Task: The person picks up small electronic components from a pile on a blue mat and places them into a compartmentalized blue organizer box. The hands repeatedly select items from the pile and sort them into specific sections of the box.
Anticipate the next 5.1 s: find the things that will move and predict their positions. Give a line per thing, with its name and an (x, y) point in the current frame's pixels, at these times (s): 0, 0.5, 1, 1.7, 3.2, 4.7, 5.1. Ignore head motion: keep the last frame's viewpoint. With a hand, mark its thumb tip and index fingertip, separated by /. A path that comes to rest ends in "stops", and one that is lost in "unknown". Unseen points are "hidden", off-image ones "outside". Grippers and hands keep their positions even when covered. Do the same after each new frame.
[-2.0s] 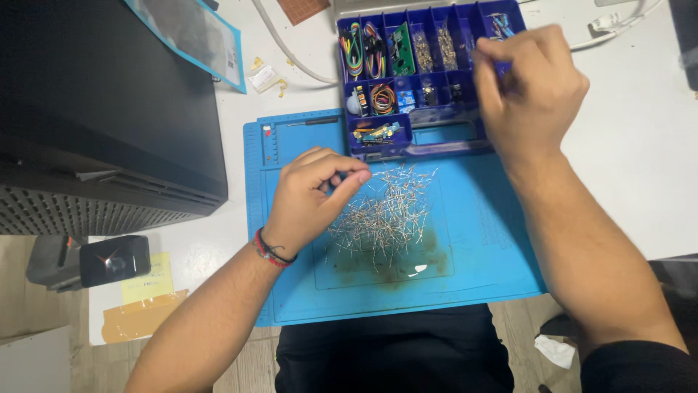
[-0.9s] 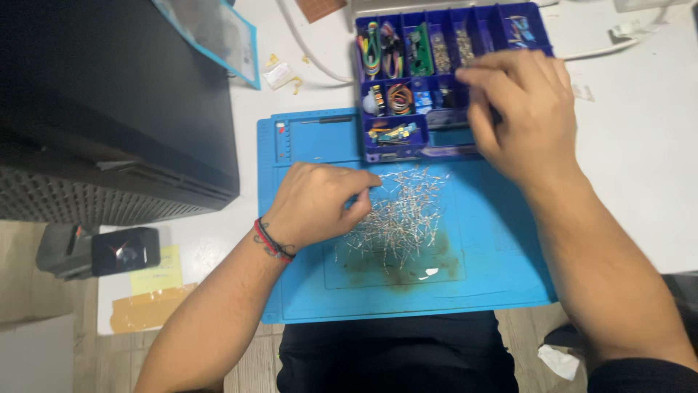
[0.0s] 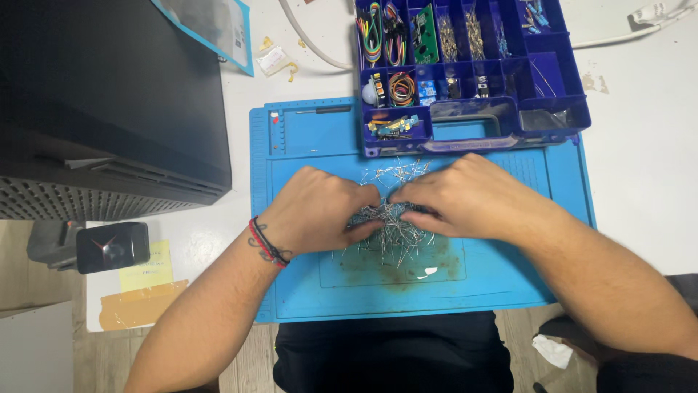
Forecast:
small resistor with thin wire leads: hidden (395, 198) (399, 186) (400, 180) (400, 188) (394, 181) (405, 182)
left hand: (369, 225)/(373, 204) (387, 201)/(382, 198) (388, 189)/(398, 185) (385, 182)/(388, 178) (390, 189)/(390, 184) (386, 186)/(391, 175) (389, 189)/(400, 182)
right hand: (404, 214)/(403, 204) (402, 199)/(413, 198) (412, 183)/(410, 183) (413, 181)/(414, 183) (396, 191)/(401, 187) (400, 179)/(404, 180) (406, 178)/(408, 179)

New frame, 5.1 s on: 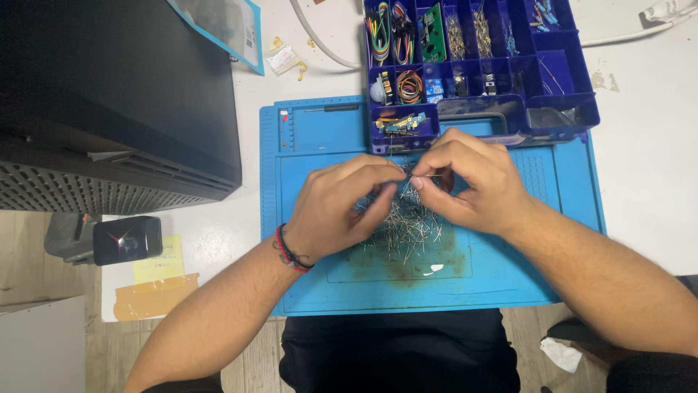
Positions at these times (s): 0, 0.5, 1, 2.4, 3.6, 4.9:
left hand: (395, 185)/(406, 178) (397, 187)/(401, 182) (395, 185)/(396, 182) (381, 166)/(391, 161) (386, 171)/(401, 167) (389, 175)/(397, 174)
right hand: (412, 174)/(415, 175) (409, 177)/(414, 182) (409, 177)/(411, 179) (494, 51)/(495, 22) (398, 172)/(394, 161) (395, 178)/(403, 179)

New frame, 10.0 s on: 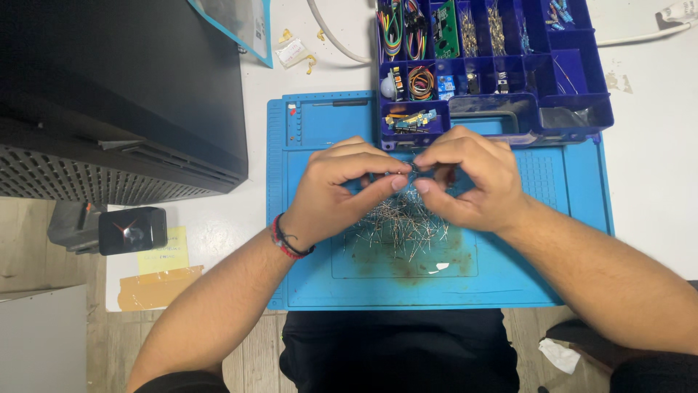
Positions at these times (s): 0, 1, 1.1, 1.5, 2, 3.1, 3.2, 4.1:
right hand: (414, 177)/(420, 165) (405, 178)/(413, 180) (405, 179)/(412, 182) (406, 179)/(412, 182) (407, 178)/(412, 181) stops

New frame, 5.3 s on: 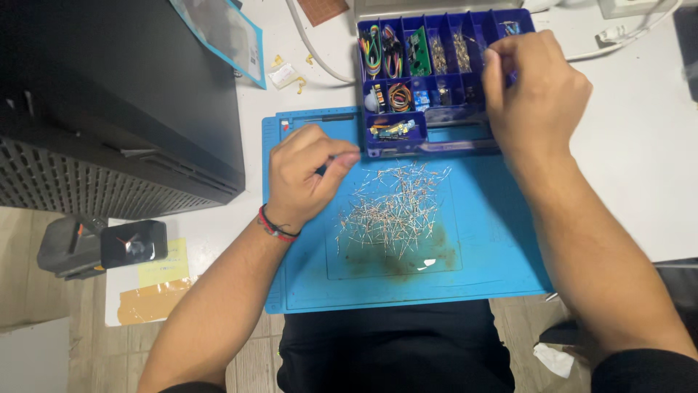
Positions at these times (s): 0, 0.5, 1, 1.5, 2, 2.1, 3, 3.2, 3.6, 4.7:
left hand: (354, 152)/(354, 155) (351, 147)/(334, 165) (341, 136)/(329, 160) (355, 148)/(347, 169) (389, 201)/(386, 164) (387, 199)/(387, 171) (379, 183)/(383, 181) (380, 183)/(385, 183) (379, 183)/(381, 178) (381, 186)/(389, 183)
right hand: (494, 51)/(500, 52) (459, 57)/(459, 54) (360, 240)/(348, 196) (373, 200)/(362, 193) (384, 180)/(377, 174) (384, 182)/(378, 175) (388, 182)/(384, 175) (388, 179)/(385, 174) (398, 164)/(394, 167) (390, 178)/(390, 178)

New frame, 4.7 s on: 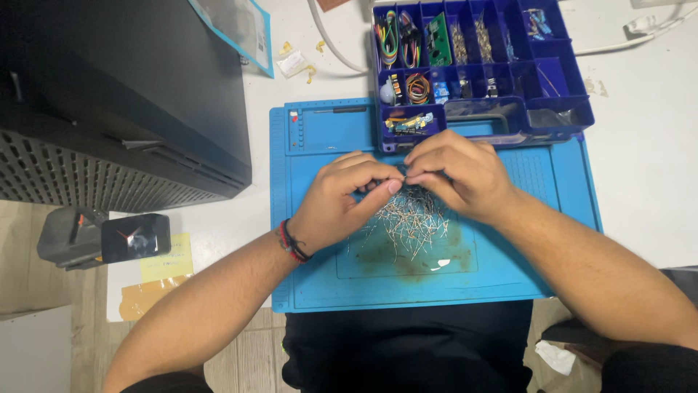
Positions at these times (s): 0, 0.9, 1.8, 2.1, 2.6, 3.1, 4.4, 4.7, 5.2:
right hand: (406, 176)/(405, 176) (409, 180)/(410, 178) (407, 188)/(409, 187) (406, 187)/(408, 187) (405, 187)/(409, 187) (405, 186)/(410, 189) (406, 189)/(410, 188) (406, 189)/(407, 191) (402, 187)/(403, 187)

